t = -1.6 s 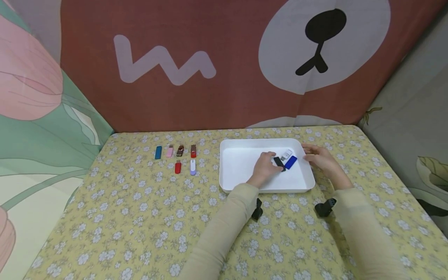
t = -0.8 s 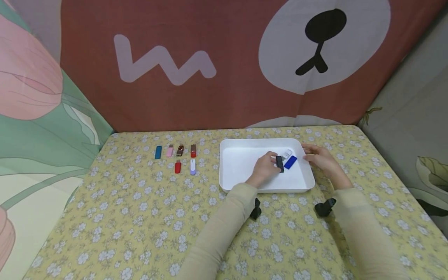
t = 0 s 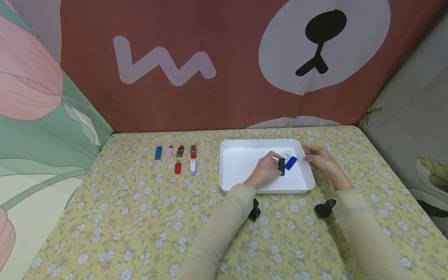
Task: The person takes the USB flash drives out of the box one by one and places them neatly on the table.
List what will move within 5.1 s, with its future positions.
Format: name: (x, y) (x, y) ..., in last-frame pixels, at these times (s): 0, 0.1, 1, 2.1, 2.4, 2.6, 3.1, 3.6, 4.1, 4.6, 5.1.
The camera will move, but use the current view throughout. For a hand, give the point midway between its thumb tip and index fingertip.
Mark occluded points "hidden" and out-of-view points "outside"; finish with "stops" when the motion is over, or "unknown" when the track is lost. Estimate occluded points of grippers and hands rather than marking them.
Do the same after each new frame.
black USB flash drive: (282, 166) (282, 166) (282, 167) (275, 172) (266, 168) (258, 161) (243, 151) (235, 149) (228, 151) (218, 154) (209, 154)
left hand: (283, 165) (284, 166) (285, 165) (279, 167) (270, 162) (262, 157) (245, 146) (237, 144) (230, 146) (219, 150) (209, 149)

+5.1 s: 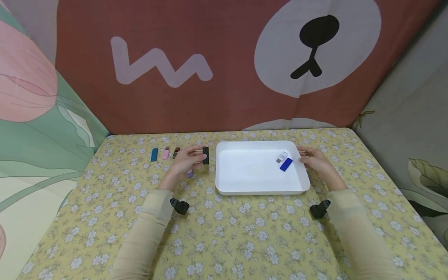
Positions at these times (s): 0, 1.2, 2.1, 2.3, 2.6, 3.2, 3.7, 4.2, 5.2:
black USB flash drive: (206, 156) (177, 156) (162, 163) (161, 165) stops
left hand: (206, 151) (176, 151) (162, 158) (162, 160) (161, 162) (161, 163) (162, 163) (162, 163) (161, 158)

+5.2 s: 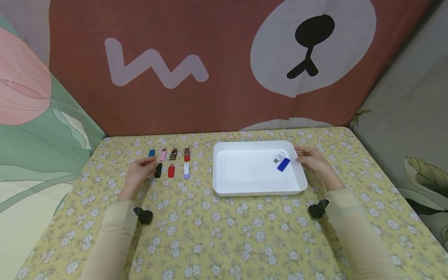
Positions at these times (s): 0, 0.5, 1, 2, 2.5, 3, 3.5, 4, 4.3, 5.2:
white USB flash drive: (279, 157) (279, 157) (279, 157) (279, 157) (279, 157) (279, 157) (279, 157) (271, 162) stops
white plastic tray: (259, 168) (259, 168) (259, 168) (259, 169) (254, 171) (250, 173) stops
left hand: (158, 159) (178, 155) (205, 154) (261, 160) (267, 161) (269, 162) (272, 162) (273, 163) stops
right hand: (297, 152) (296, 152) (296, 152) (295, 151) (294, 155) (290, 158) stops

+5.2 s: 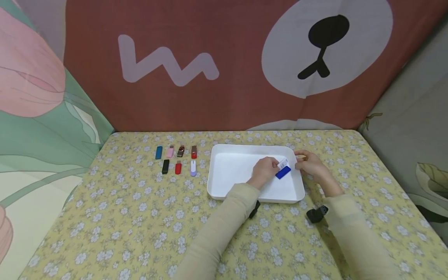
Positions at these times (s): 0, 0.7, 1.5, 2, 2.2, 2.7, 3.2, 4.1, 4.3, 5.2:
white USB flash drive: (283, 164) (278, 151) (265, 146) (251, 153) (246, 153) (231, 152) (212, 153) (182, 155) (173, 155) (155, 163)
left hand: (281, 167) (278, 156) (266, 150) (252, 152) (247, 151) (232, 150) (213, 150) (182, 152) (173, 152) (155, 162)

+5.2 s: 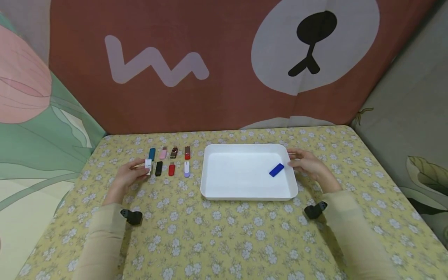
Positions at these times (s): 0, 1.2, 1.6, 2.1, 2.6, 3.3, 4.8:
left hand: (148, 164) (150, 169) (150, 169) (147, 169) (150, 159) (181, 153) (249, 164)

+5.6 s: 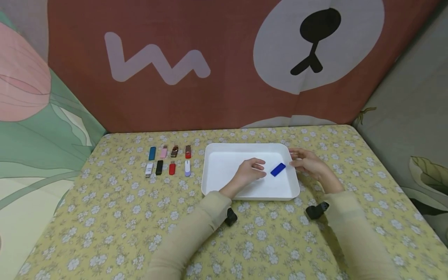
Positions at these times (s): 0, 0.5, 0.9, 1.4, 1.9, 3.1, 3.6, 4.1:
dark blue USB flash drive: (278, 169) (278, 169) (279, 169) (279, 169) (279, 171) (266, 160) (253, 159) (243, 157)
left hand: (268, 169) (275, 169) (278, 170) (278, 171) (278, 174) (267, 164) (255, 161) (245, 154)

